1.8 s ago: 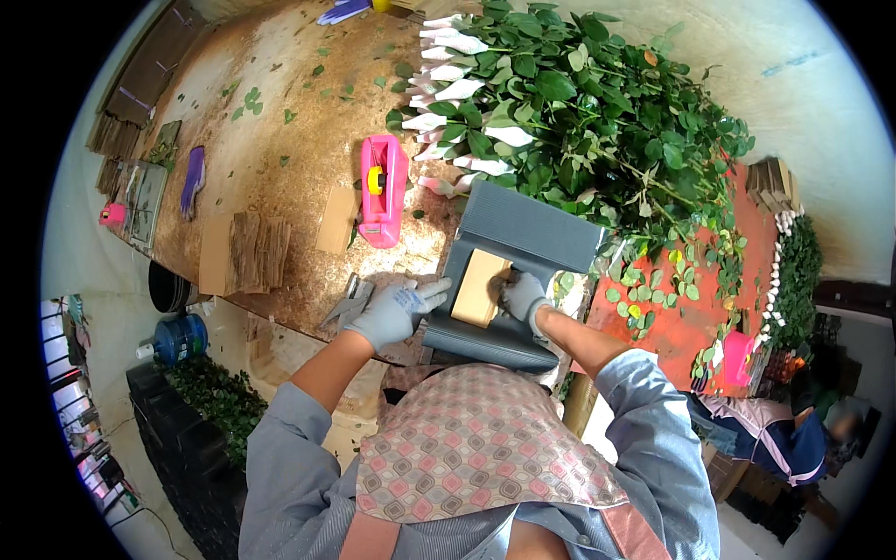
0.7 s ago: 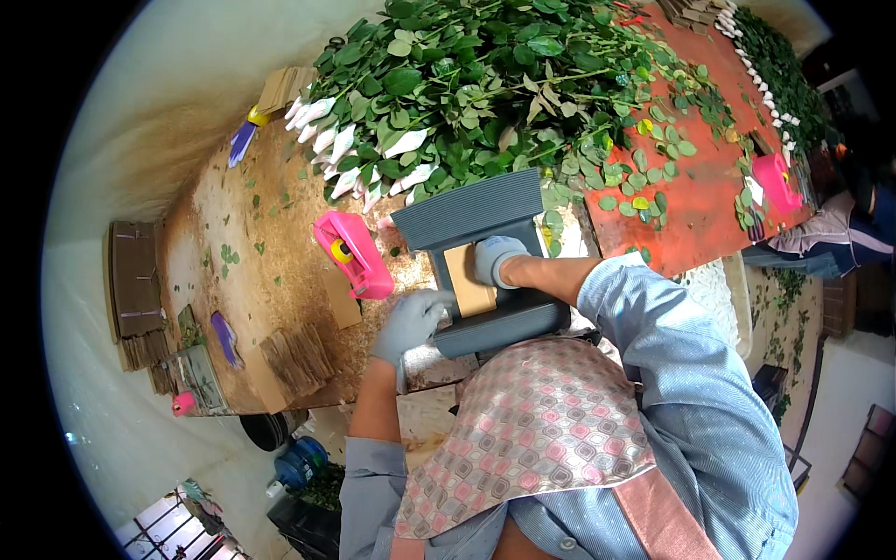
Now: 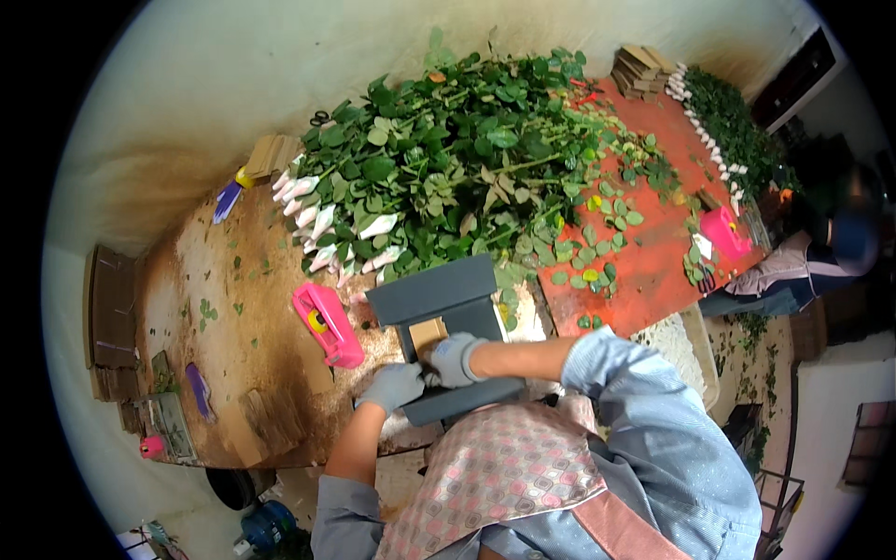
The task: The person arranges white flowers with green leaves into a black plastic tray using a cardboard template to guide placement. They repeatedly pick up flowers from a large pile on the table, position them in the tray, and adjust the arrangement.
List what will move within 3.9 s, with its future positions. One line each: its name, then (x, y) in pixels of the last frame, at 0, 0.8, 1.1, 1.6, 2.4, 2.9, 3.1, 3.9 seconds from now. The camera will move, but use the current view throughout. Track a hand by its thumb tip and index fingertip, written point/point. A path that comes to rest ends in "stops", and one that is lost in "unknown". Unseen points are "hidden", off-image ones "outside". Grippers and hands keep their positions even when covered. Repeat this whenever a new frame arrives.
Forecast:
pale pink rose with leafy stem: hidden hidden hidden hidden hidden hidden (441, 185) (454, 3)
left hand: (422, 378)/(419, 374) (421, 379)/(431, 363) stops
right hand: (431, 380)/(433, 366) (462, 224)/(458, 213) (487, 290)/(487, 279) (456, 222)/(451, 213) (380, 95)/(375, 77) (432, 167)/(432, 163) (440, 201)/(438, 196) (519, 45)/(506, 8)

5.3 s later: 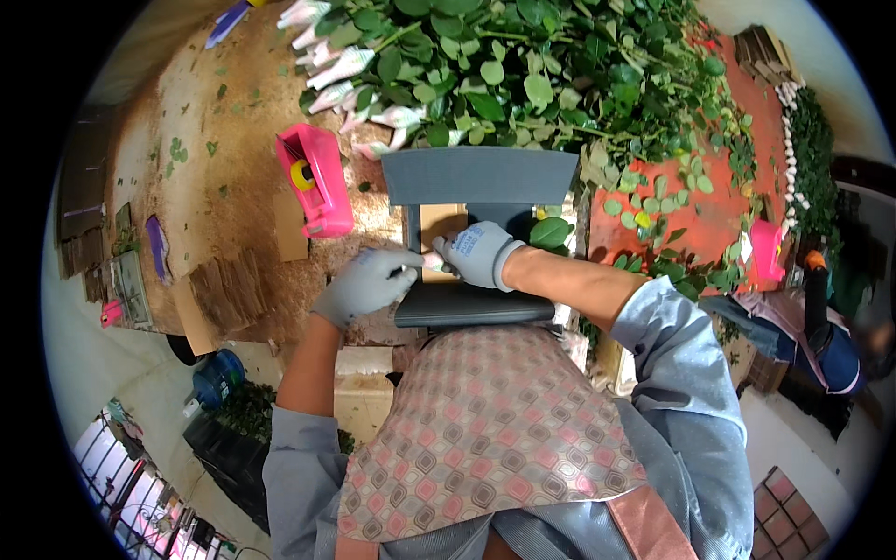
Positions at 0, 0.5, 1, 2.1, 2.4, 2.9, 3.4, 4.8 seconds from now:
pale pink rose with leafy stem: (549, 252) (551, 260) (552, 262) (553, 264) (553, 265) (560, 264) (549, 273) (549, 273)
pale pink rose with leafy stem: hidden hidden hidden hidden hidden hidden (552, 27) (551, 241)
white mesh bud sleeve: (431, 260) (436, 279) (364, 300) hidden hidden hidden hidden hidden
left hand: (415, 276)/(423, 265) (414, 281)/(408, 275) (366, 303)/(371, 285) (415, 293)/(418, 264) (408, 286)/(409, 260) (447, 315)/(455, 289) (444, 305)/(449, 291) (440, 320)/(448, 290)
right hand: (458, 261)/(446, 251) (462, 270)/(444, 255) (461, 270)/(448, 259) (466, 273)/(452, 264) (463, 276)/(448, 269) (463, 279)/(451, 270) (534, 38)/(535, 24) (543, 250)/(540, 235)

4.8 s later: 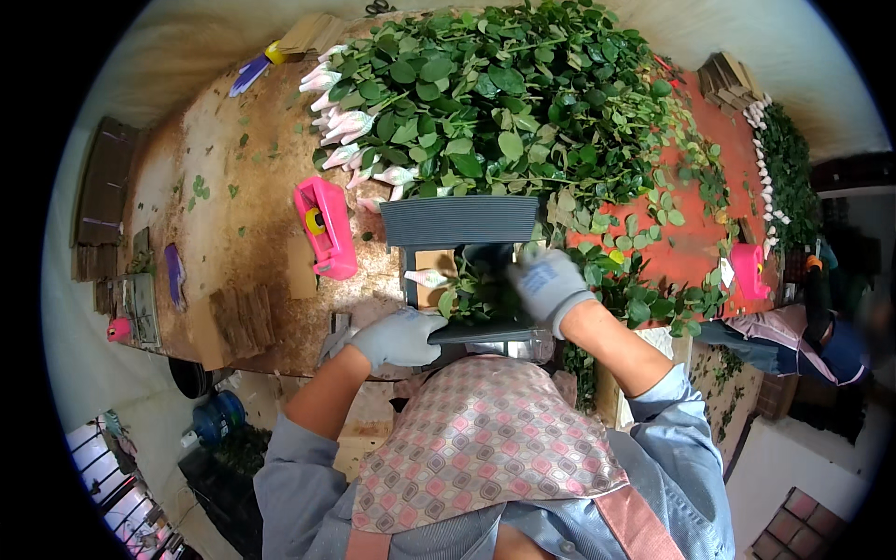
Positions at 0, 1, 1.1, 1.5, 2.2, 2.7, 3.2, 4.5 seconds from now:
pale pink rose with leafy stem: (529, 277) (525, 292) (525, 289) (526, 291) (536, 289) (546, 297) (536, 294) (536, 294)
pale pink rose with leafy stem: hidden hidden hidden hidden hidden hidden (533, 72) (540, 142)
white mesh bud sleeve: (426, 279) (426, 300) (406, 303) (391, 289) stops
left hand: (433, 349)/(441, 326) (402, 305)/(400, 301) (383, 307)/(382, 301) (445, 360)/(449, 312) (446, 365)/(451, 308) (449, 357)/(445, 306) (448, 357)/(445, 311) (452, 352)/(447, 304)
right hand: (524, 287)/(521, 274) (449, 297)/(443, 290) (447, 295)/(440, 287) (450, 304)/(443, 295) (454, 303)/(446, 292) (546, 288)/(547, 276) (523, 79)/(520, 71) (646, 154)/(648, 139)

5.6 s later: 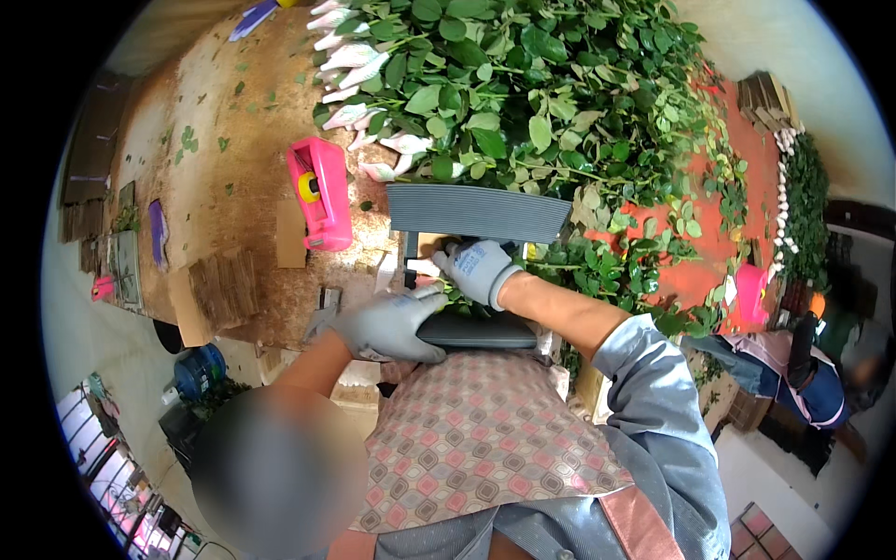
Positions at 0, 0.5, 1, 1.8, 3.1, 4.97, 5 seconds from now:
pale pink rose with leafy stem: hidden hidden hidden hidden (565, 269) (532, 262) (536, 260)
white mesh bud sleeve: (421, 266) (414, 257) (374, 239) stops
left hand: (436, 348)/(448, 296) (403, 267)/(405, 261) (419, 303)/(438, 285) (409, 296)/(433, 283) (418, 295)/(428, 284) (423, 295)/(440, 274) (428, 297)/(447, 274)
right hand: (453, 269)/(445, 260) (451, 259)/(444, 246) (446, 271)/(439, 260) (577, 153)/(582, 137) (614, 273)/(606, 255) (445, 246)/(442, 234) (447, 245)/(445, 233)

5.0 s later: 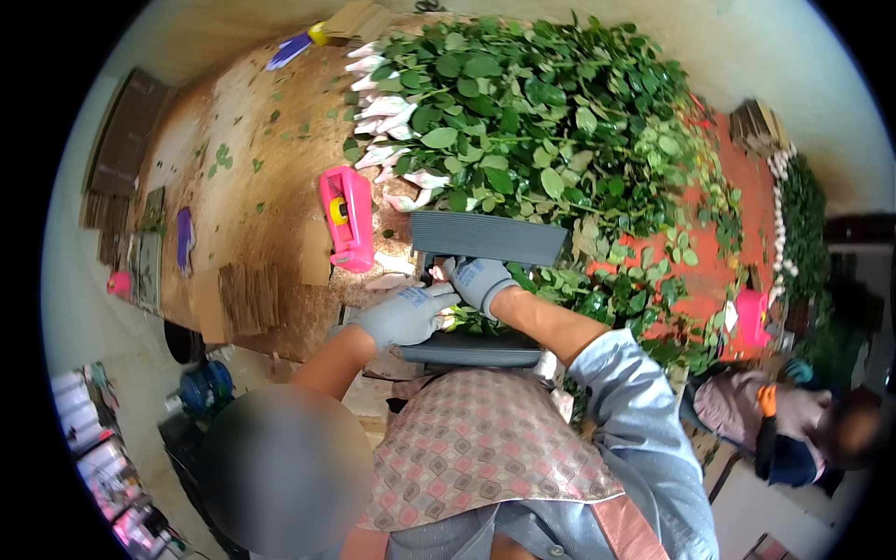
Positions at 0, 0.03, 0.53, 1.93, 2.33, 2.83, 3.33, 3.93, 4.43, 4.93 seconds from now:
pale pink rose with leafy stem: hidden hidden hidden (574, 274) (558, 284) (544, 277) (546, 277) (561, 275) stops
white mesh bud sleeve: hidden hidden hidden (449, 268) (447, 266) (444, 259) (441, 260) (364, 278) stops
left hand: (438, 316)/(454, 298) (443, 318)/(461, 298) (445, 321)/(447, 301) (456, 311)/(464, 281) (442, 312)/(458, 287) (431, 281)/(440, 262) (422, 271)/(422, 264) (446, 310)/(452, 293) stops
right hand: (459, 275)/(458, 263) (461, 274)/(460, 263) (436, 282)/(421, 261) (611, 288)/(606, 278) (548, 307)/(546, 293) (469, 265)/(469, 252) (470, 267)/(470, 255) stops

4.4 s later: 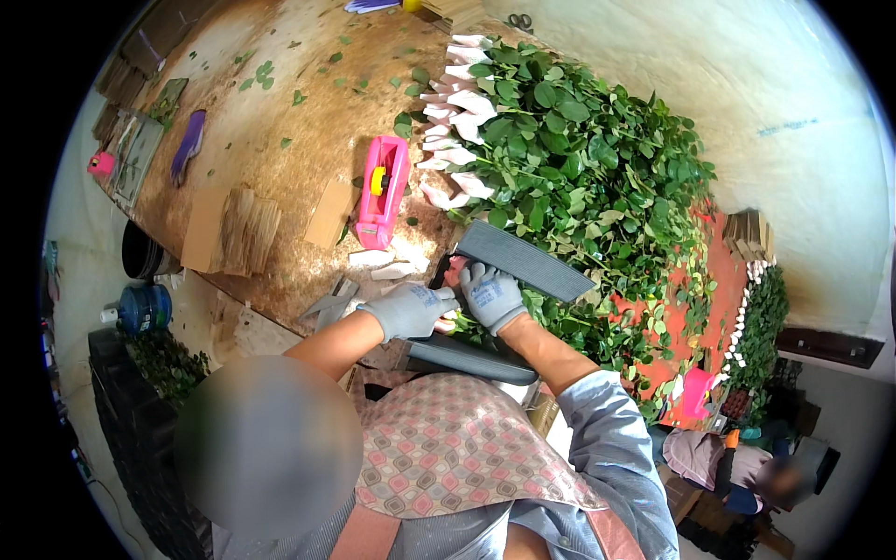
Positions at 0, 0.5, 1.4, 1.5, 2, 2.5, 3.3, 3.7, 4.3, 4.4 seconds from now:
white mesh bud sleeve: (393, 270) (393, 270) (393, 270) (393, 270) (393, 270) (404, 271) (330, 297) hidden hidden hidden
white mesh bud sleeve: (410, 253) (410, 253) (410, 253) (410, 253) (410, 253) (410, 253) (337, 293) hidden hidden hidden
left hand: (439, 321)/(456, 307) (439, 316)/(455, 304) (441, 308)/(463, 298) (435, 313)/(459, 300) (429, 310)/(460, 301) (394, 285)/(403, 258) (340, 310)/(341, 284) (308, 373)/(310, 350) (328, 369)/(330, 340) (342, 361)/(349, 341)
right hand: (472, 282)/(472, 271) (473, 286)/(474, 274) (477, 283)/(476, 263) (476, 283)/(475, 265) (477, 288)/(477, 268) (486, 296)/(485, 277) (519, 323)/(529, 301) (528, 339)/(539, 317) (514, 369)/(530, 370) (500, 384)/(512, 389)

